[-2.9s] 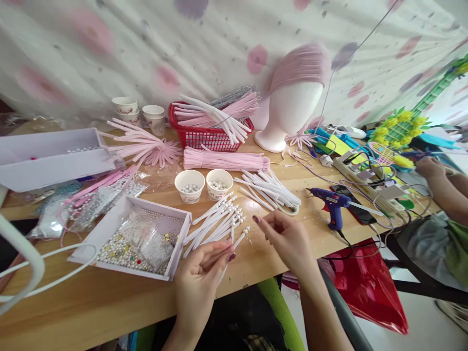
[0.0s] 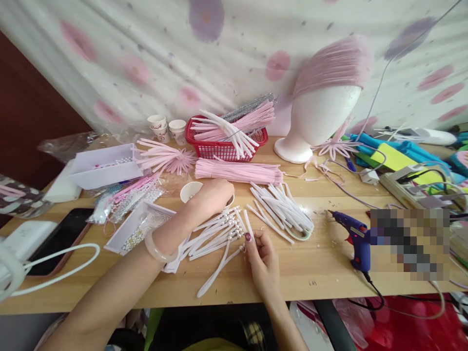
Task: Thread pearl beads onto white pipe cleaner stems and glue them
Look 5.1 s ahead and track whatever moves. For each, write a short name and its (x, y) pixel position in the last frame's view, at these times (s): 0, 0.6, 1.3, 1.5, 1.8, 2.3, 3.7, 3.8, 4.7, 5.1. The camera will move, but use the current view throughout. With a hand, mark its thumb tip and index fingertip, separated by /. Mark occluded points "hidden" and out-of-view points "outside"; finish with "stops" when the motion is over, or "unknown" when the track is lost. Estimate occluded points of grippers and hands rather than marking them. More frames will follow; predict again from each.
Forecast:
white pipe cleaner stem: (252, 242) (260, 244) (246, 258) (246, 257) (245, 254) (245, 254) (248, 251) (248, 251) (246, 245) (221, 265)
large pearl bead: hidden (219, 207) (218, 219) (218, 222) (220, 223) (220, 220) (223, 222) (223, 223) (237, 226) (208, 262)
left hand: (236, 205)/(235, 196) (218, 208)/(219, 211) (221, 202)/(215, 235) (220, 202)/(212, 238) (222, 202)/(213, 239) (223, 201)/(214, 236) (226, 205)/(214, 234) (226, 205)/(215, 234) (218, 216)/(215, 212) (210, 214)/(218, 214)
right hand: (249, 234)/(244, 240) (258, 235)/(252, 246) (238, 243)/(248, 279) (237, 241)/(249, 278) (235, 240)/(246, 277) (236, 238)/(249, 273) (239, 235)/(254, 269) (239, 234)/(254, 269) (244, 232)/(234, 247) (217, 250)/(221, 299)

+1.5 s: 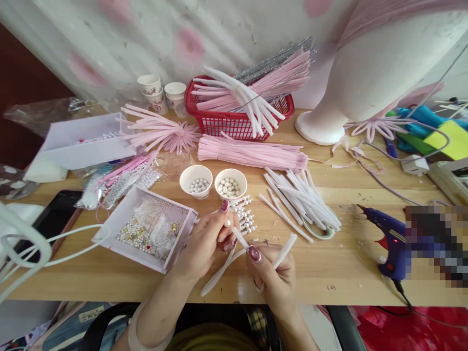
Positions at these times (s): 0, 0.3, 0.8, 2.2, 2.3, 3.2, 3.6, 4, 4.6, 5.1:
white pipe cleaner stem: (261, 265) (260, 262) (260, 261) (264, 259) (264, 259) (261, 250) (232, 283) (223, 284) (222, 286) (229, 276)
large pearl bead: (227, 222) (230, 223) (231, 220) (233, 221) (233, 221) (251, 225) (214, 277) (209, 278) (208, 279) (209, 262)
large pearl bead: hidden hidden hidden hidden hidden hidden (212, 233) (204, 237) (207, 244) (228, 242)
left hand: (232, 198)/(219, 239) (234, 198)/(221, 241) (235, 196)/(222, 237) (239, 199)/(221, 233) (238, 199)/(223, 233) (227, 213)/(223, 208) (218, 215)/(230, 218) (213, 220)/(220, 230) (219, 232)/(213, 245) (225, 230)/(239, 234)
right hand: (251, 247)/(263, 288) (248, 245)/(260, 286) (250, 242)/(263, 282) (254, 240)/(270, 278) (254, 239)/(269, 277) (260, 234)/(246, 249) (227, 265)/(230, 325) (217, 265)/(222, 326) (216, 264)/(224, 328) (227, 255)/(228, 288)

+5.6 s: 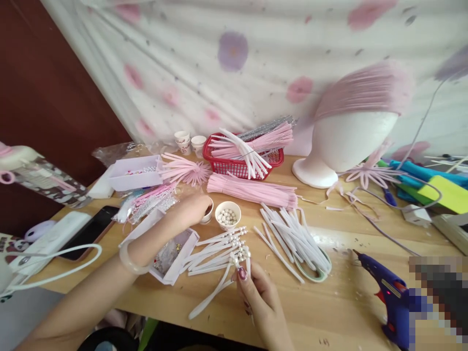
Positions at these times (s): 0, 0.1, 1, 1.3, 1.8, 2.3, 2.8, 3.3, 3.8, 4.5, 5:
white pipe cleaner stem: (246, 278) (247, 276) (230, 276) (225, 278) (235, 272) (226, 303) (223, 299) (229, 293) (230, 290) (228, 285) (208, 297)
large pearl bead: hidden hidden hidden hidden hidden (215, 276) (212, 275) (218, 269) (219, 266) (217, 264) (201, 286)
large pearl bead: (247, 255) (248, 255) hidden hidden (240, 250) (237, 276) (231, 274) (237, 269) (237, 267) (234, 263) (211, 267)
small pearl bead: hidden hidden hidden hidden hidden (207, 259) (210, 255) (214, 255) (213, 255) (214, 257) (196, 279)
left hand: (216, 211)/(216, 204) (217, 213)/(217, 205) (204, 206)/(208, 205) (214, 217)/(216, 206) (205, 205)/(208, 202) (211, 255)/(207, 243) (209, 255)/(201, 242) (217, 250)/(211, 243) (214, 250)/(208, 242) (209, 246)/(204, 238) (203, 246)/(206, 249)
right hand: (240, 267)/(235, 286) (241, 267)/(235, 287) (224, 262)/(217, 273) (217, 264)/(214, 279) (229, 260)/(220, 267) (215, 285)/(211, 315) (213, 282)/(211, 317) (219, 278)/(217, 310) (222, 275)/(219, 308) (218, 274)/(214, 302) (207, 273)/(197, 315)

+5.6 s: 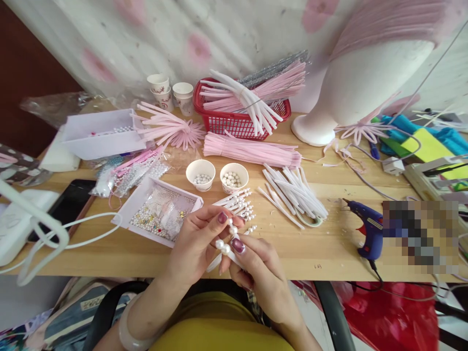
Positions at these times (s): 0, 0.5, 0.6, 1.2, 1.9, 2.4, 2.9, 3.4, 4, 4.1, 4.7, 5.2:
white pipe cleaner stem: (237, 258) (232, 255) (232, 255) (240, 243) (241, 241) (236, 232) (228, 250) (243, 250) (243, 247) (243, 245) (243, 248) (230, 261)
large pearl bead: (226, 249) (221, 247) (221, 245) (241, 222) (242, 219) hidden hidden hidden hidden hidden hidden hidden
small pearl bead: (219, 244) (215, 242) (215, 241) (241, 214) (242, 213) hidden hidden hidden hidden hidden hidden hidden
left hand: (235, 216)/(235, 221) (235, 214)/(238, 224) (235, 214)/(238, 224) (229, 215)/(235, 210) (229, 215)/(238, 206) (243, 219)/(247, 213) (229, 223)/(234, 237) (247, 250)/(253, 255) unknown
right hand: (234, 237)/(219, 273) (229, 239)/(231, 275) (229, 240)/(234, 273) (231, 234)/(222, 239) (232, 231)/(223, 236) (234, 227)/(220, 219) (249, 242)/(244, 244) (244, 242)/(234, 239) (250, 239)/(241, 228) (249, 238)/(240, 229) (244, 244)/(237, 235) (357, 249)/(390, 265)

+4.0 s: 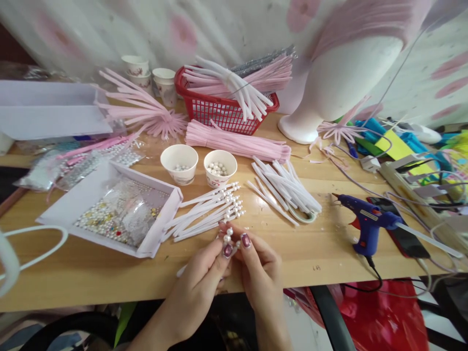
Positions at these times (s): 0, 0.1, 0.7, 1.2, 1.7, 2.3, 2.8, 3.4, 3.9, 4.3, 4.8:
white pipe cleaner stem: (231, 248) (230, 246) (230, 249) (214, 268) (211, 257) (216, 252) (220, 256) (219, 262) (217, 268) stops
blue hot glue gun: (368, 217) (368, 217) (368, 217) (368, 217) (392, 224) (312, 279) (313, 278) (308, 273) (304, 275) (303, 272) (303, 271)
right hand: (240, 235)/(228, 224) (239, 235)/(227, 225) (232, 243)/(223, 232) (357, 242)/(392, 258) (360, 216)/(365, 229) (329, 289)/(285, 300) (317, 288)/(285, 303) (321, 278)/(290, 299) (316, 273)/(290, 299) (317, 272)/(288, 294) (315, 273)/(283, 292)

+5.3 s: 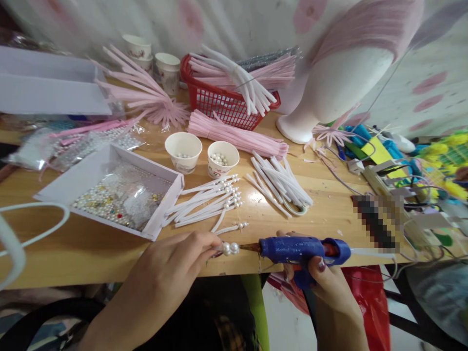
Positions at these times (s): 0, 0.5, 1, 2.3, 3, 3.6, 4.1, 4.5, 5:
white pipe cleaner stem: (222, 250) (222, 250) (221, 251) (240, 248) (220, 240) (224, 257) (240, 289) (241, 292) (238, 287)
blue hot glue gun: (298, 253) (300, 255) (298, 253) (357, 220) stops
tiny gold bead: hidden hidden hidden hidden hidden (152, 208) (188, 231) (201, 232) (200, 230)
left hand: (218, 247)/(222, 248) (214, 248)/(219, 253) (214, 249)/(221, 250) (235, 242)/(242, 239) (148, 186)/(152, 197) (162, 188)/(146, 222) (201, 220)/(207, 225) (214, 220)/(211, 227) (210, 217)/(215, 228)
right hand: (313, 253)/(284, 275) (307, 260)/(281, 277) (308, 254)/(283, 280) (226, 257)/(227, 228) (213, 232)/(203, 236) (208, 248)/(192, 258) (226, 270)/(199, 317) (219, 272)/(205, 316) (219, 268)/(213, 307)

